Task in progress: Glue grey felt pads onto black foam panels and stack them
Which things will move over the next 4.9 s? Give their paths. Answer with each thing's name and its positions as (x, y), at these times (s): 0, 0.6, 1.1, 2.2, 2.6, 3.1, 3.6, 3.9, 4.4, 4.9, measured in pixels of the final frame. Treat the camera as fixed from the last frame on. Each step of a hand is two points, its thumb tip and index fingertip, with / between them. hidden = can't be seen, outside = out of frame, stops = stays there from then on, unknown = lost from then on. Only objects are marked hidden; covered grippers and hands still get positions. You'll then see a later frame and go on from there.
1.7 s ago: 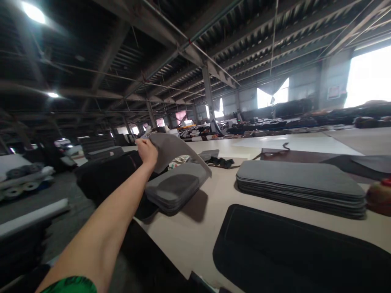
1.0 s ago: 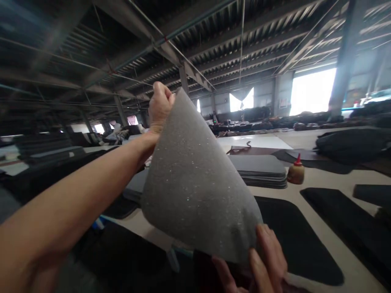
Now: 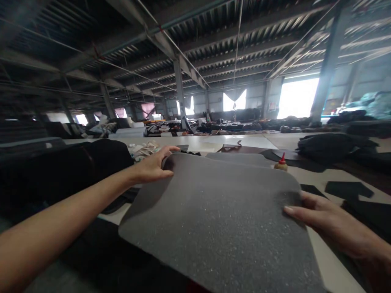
grey felt pad: (223, 216) (236, 201) (232, 225) (226, 202) (228, 208) (228, 214) stops
left hand: (174, 174)/(180, 152) (171, 162)/(172, 162) (181, 186)/(181, 179) (193, 185)/(189, 186) (197, 191)/(192, 192) (197, 194)/(191, 194) stops

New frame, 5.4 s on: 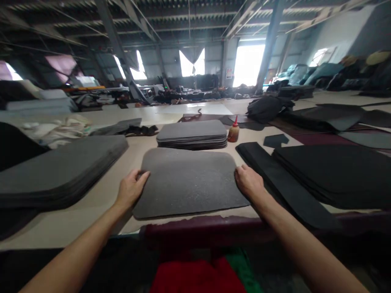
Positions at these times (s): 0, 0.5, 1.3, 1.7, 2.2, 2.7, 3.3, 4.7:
grey felt pad: (191, 181) (200, 184) (202, 185) (203, 185) (201, 185) (200, 185) (190, 184) (184, 183)
left hand: (151, 172)/(148, 174) (154, 174)/(152, 176) (154, 180)/(151, 177) (161, 178)/(161, 174) (182, 182)/(178, 172) (167, 176)/(166, 173) (218, 197)/(217, 188) (217, 194)/(218, 184)

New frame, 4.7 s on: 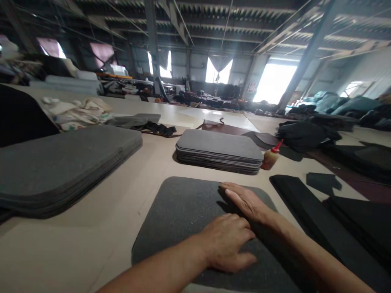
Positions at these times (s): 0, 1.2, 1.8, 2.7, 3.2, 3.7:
grey felt pad: (205, 221) (204, 220) (214, 224) (222, 241) (239, 258) (229, 93)
black foam panel: hidden hidden hidden hidden outside (215, 143)
left hand: (258, 264)/(256, 241) (253, 256)/(256, 242) (218, 205)/(212, 193) outside/(183, 245) unknown
right hand: (227, 193)/(219, 187) (218, 190)/(215, 180) (237, 220)/(238, 202) outside/(269, 258) outside (285, 115)/(275, 119)

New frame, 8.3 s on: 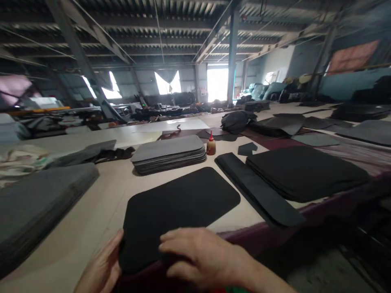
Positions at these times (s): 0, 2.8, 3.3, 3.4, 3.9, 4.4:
glue bottle with red nozzle: (211, 146) (207, 137) (146, 201) (127, 215) (106, 237) (106, 239)
left hand: (126, 228)/(130, 224) (189, 229)/(190, 214) (195, 236)/(189, 216) (195, 236)/(189, 217) (195, 236)/(187, 208) (195, 235)/(188, 212)
right hand: (171, 267)/(159, 246) (208, 145)/(213, 142) (175, 197)/(176, 183) (164, 206)/(165, 191) (141, 218)/(145, 205) (139, 219)/(142, 207)

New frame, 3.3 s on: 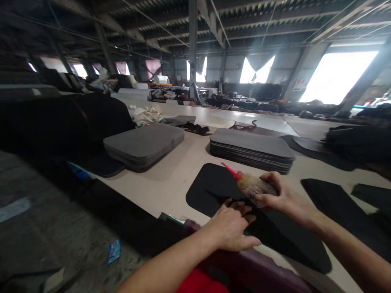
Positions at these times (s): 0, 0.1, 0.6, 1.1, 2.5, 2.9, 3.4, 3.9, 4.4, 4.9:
glue bottle with red nozzle: (252, 186) (237, 189) (217, 195) (217, 196) (221, 158) (243, 161) (314, 182) (348, 198) outside outside
left hand: (261, 245)/(256, 220) (262, 246)/(256, 221) (263, 246)/(259, 212) (262, 245)/(257, 216) (265, 247)/(256, 216) (263, 245)/(259, 216) (236, 212)/(243, 203) (240, 214)/(232, 185) stops
right hand: (257, 195)/(258, 181) (245, 196)/(246, 182) (221, 192)/(223, 183) (218, 192)/(220, 183) (218, 156)/(223, 153) (238, 156)/(243, 153) (302, 174)/(308, 171) (330, 187)/(338, 186) (370, 229)/(373, 222) outside

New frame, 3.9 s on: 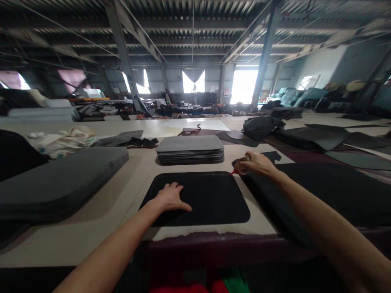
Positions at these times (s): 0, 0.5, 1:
glue bottle with red nozzle: (243, 166) (260, 185) (268, 208)
right hand: (240, 162)/(246, 160) (257, 180)/(260, 175) (268, 206)/(268, 198)

